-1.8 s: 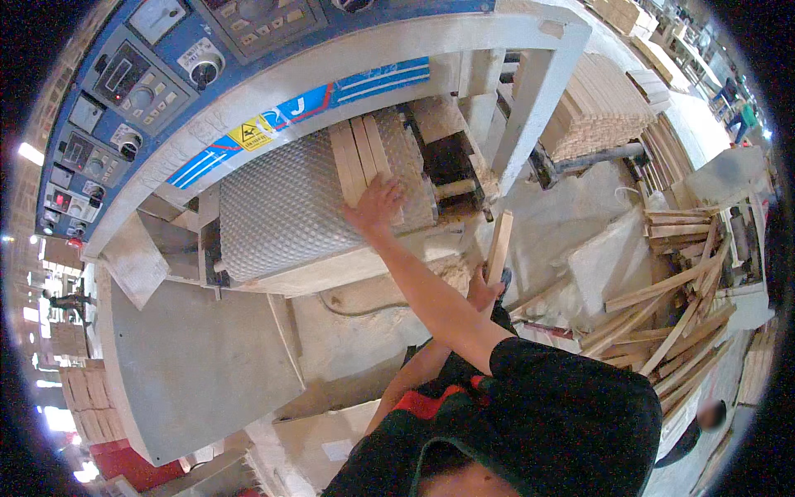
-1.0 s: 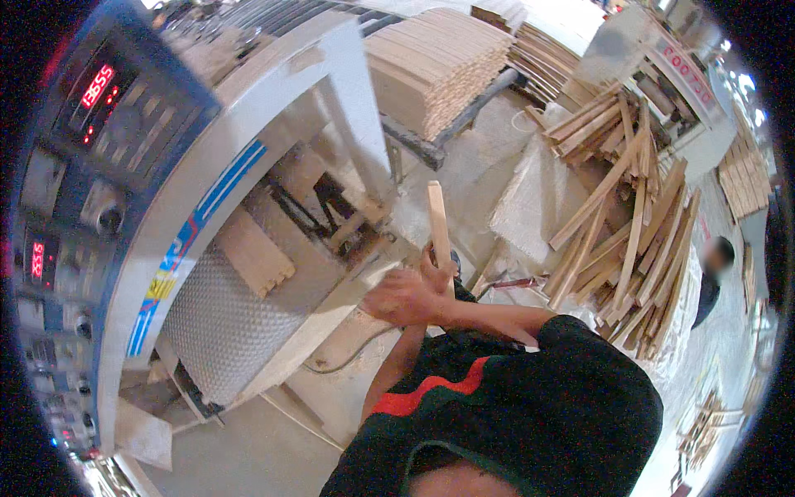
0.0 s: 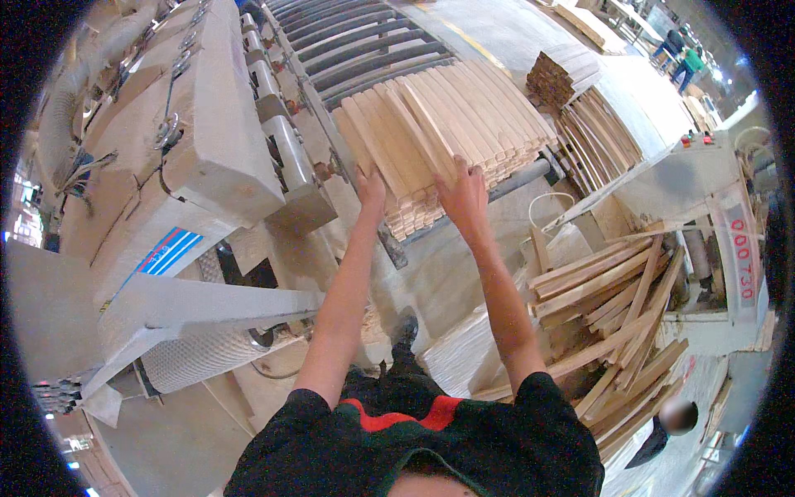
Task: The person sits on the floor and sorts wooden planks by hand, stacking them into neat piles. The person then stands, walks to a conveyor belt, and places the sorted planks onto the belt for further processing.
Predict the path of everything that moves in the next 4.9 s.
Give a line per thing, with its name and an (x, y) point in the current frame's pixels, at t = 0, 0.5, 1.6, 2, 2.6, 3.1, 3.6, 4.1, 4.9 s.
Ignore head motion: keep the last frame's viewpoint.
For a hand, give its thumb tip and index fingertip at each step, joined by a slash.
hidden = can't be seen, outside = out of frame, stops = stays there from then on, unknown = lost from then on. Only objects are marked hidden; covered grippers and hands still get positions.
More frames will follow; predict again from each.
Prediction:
single wooden slat: (429, 128) (426, 136) (426, 136) (426, 136) (426, 136) (426, 136) (430, 130) (448, 274) (214, 371)
bundle of wooden slats: (361, 149) (360, 156) (360, 172) (359, 171) (387, 148) (396, 142) (404, 144) (430, 271) (209, 373)
left hand: (373, 161)/(359, 161) (372, 171)/(352, 163) (357, 173)/(354, 169) (368, 176)/(356, 168) (410, 162)/(388, 155) (418, 161)/(388, 148) (391, 173)/(402, 174) (395, 242)/(448, 235) (216, 368)/(238, 351)
right hand: (440, 177)/(460, 156) (461, 164)/(471, 150) (374, 217)/(400, 221) (380, 215)/(406, 218) (477, 164)/(498, 154) (466, 165)/(474, 160) (425, 203)/(464, 155) (426, 342)/(470, 300) (244, 402)/(261, 372)

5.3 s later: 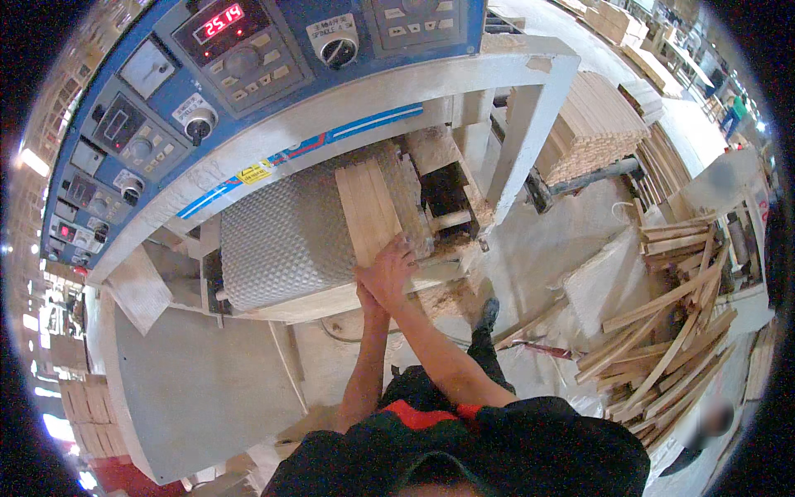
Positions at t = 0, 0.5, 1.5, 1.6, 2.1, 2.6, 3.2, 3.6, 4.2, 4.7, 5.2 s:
bundle of wooden slats: (371, 217) (365, 204) (402, 170) (402, 170) hidden hidden hidden hidden hidden hidden hidden
bundle of wooden slats: hidden hidden hidden hidden (535, 124) (547, 163) (581, 116) (576, 122) (577, 122) stops
left hand: (359, 269)/(378, 258) (352, 251)/(373, 242) (508, 233)/(511, 237) (519, 213)/(522, 218) (519, 142)/(519, 156) (527, 133)/(525, 140) (575, 100)/(565, 101) (567, 106)/(562, 107) (566, 104)/(552, 102) (569, 104)/(556, 100) (561, 99)/(544, 90)
right hand: (361, 268)/(407, 237) (368, 249)/(402, 226) (551, 176)/(550, 182) (552, 166)/(546, 173) (551, 156)/(547, 165) (560, 198)/(573, 204) (601, 151)/(603, 161) (613, 155)/(606, 159) (610, 153)/(608, 158) (614, 166)/(608, 172) (596, 143)/(615, 136)

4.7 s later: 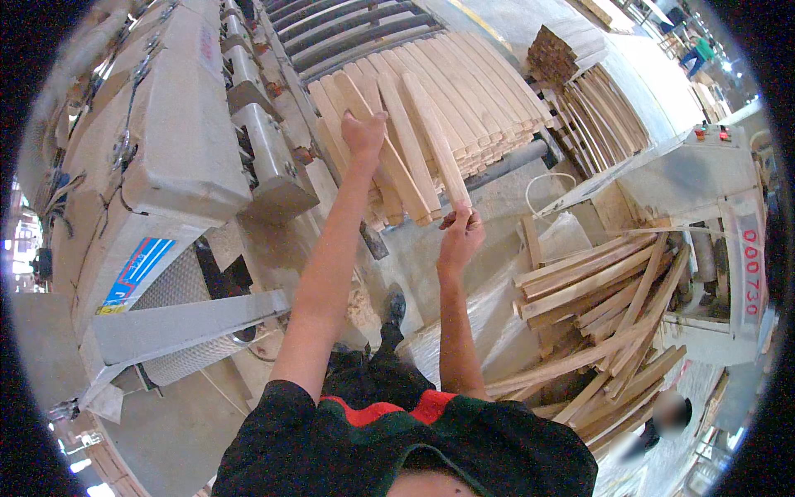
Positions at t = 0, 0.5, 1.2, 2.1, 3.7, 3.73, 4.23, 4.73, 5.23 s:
bundle of wooden slats: (400, 147) (398, 145) (402, 130) (336, 383) (200, 316) (200, 315) (195, 316) (182, 297) (182, 297)
left hand: (385, 114)/(367, 111) (372, 110)/(348, 102) (353, 142)/(357, 134) (279, 368)/(324, 349) (204, 357)/(206, 344) (203, 357)/(206, 344) (201, 356)/(203, 345) (208, 354)/(221, 343) (252, 364)/(265, 362)
right hand: (462, 206)/(452, 216) (399, 201)/(450, 168) (379, 195)/(436, 155) (355, 428)/(385, 410) (225, 344)/(221, 331) (225, 343)/(222, 330) (215, 350)/(215, 335) (224, 355)/(225, 340) (350, 279)/(355, 276)

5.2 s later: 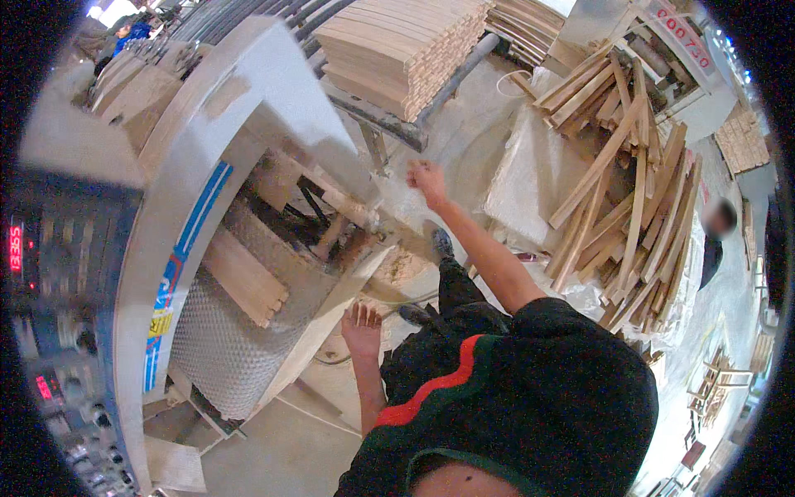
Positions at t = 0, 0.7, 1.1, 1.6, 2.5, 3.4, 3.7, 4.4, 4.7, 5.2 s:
bundle of wooden slats: hidden hidden (350, 97) (353, 97) (359, 96) (356, 117) (357, 108) (360, 100) (355, 98) (352, 92)
left hand: (344, 311)/(356, 305) (382, 168)/(391, 166) (363, 103)/(371, 105) (374, 102)/(372, 101) (371, 87)/(365, 91) (366, 112)/(347, 118) (372, 108)/(349, 111) (363, 95)/(350, 98) (363, 90)/(354, 98) (361, 90)/(358, 91)
right hand: (409, 162)/(409, 165) (394, 118)/(395, 121) (394, 120)/(395, 127) (391, 135)/(400, 142) (441, 99)/(442, 104) (446, 79)/(452, 72) (428, 117)/(431, 112) (392, 122)/(399, 128) (398, 114)/(401, 123) (436, 127)/(440, 124)

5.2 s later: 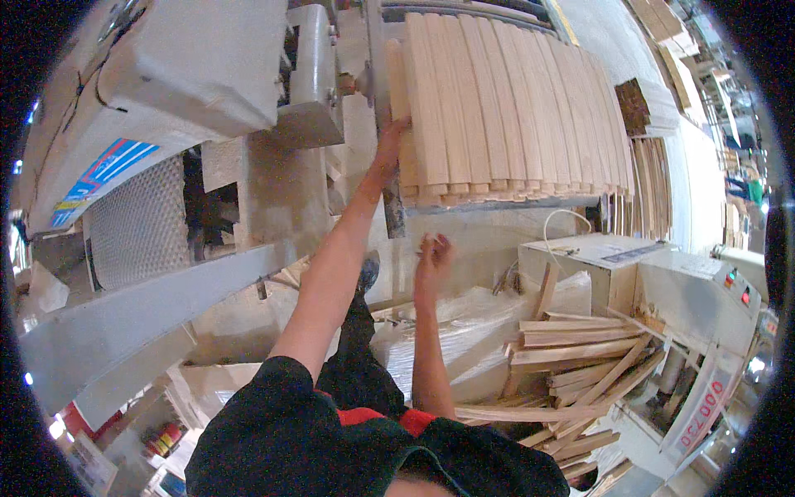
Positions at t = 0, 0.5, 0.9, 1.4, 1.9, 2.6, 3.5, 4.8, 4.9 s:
bundle of wooden slats: (399, 112) (402, 99) (406, 104) (407, 102) (388, 95) (424, 91) (524, 117) (520, 133) (516, 132)
left hand: (406, 121)/(409, 114) (395, 114)/(391, 99) (407, 116)/(401, 102) (414, 113)/(405, 90) (402, 112)/(395, 89) (428, 124)/(407, 80) (521, 126)/(497, 93) (485, 112)/(478, 93) (486, 112)/(478, 94)
right hand: (426, 239)/(437, 234) (483, 262)/(486, 259) (485, 261)/(484, 260) (494, 249)/(492, 248) (507, 288)/(508, 286) (428, 239)/(470, 185) (529, 173)/(543, 158) (528, 188)/(557, 172) (523, 186)/(552, 171)

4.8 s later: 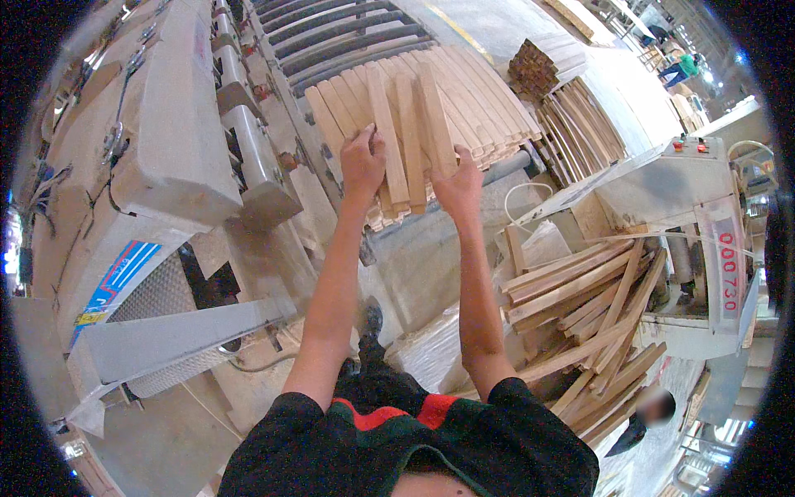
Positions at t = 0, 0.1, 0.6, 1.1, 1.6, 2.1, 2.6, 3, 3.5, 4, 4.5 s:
bundle of wooden slats: (409, 137) (406, 138) (417, 142) (420, 139) (414, 137) (428, 144) (435, 257) (340, 396) (181, 358) (185, 356) (190, 354)
single wooden slat: hidden hidden hidden (385, 126) (348, 125) (356, 127) (352, 132) (352, 132) (352, 132) hidden hidden
left hand: (378, 136)/(369, 125) (378, 135)/(370, 125) (410, 148)/(386, 121) (400, 139)/(366, 112) (365, 141)/(330, 126) (370, 148)/(350, 126) (378, 249)/(355, 203) (343, 424)/(334, 375) (183, 380)/(195, 356) (194, 391)/(200, 375) (194, 389)/(204, 376)
right hand: (432, 171)/(452, 149) (428, 172)/(447, 151) (444, 168)/(459, 155) (446, 169)/(462, 159) (386, 179)/(439, 145) (419, 187)/(463, 156) (452, 337)/(443, 287) (388, 472)/(378, 408) (201, 403)/(208, 361) (205, 379)/(209, 351) (214, 378)/(215, 357)

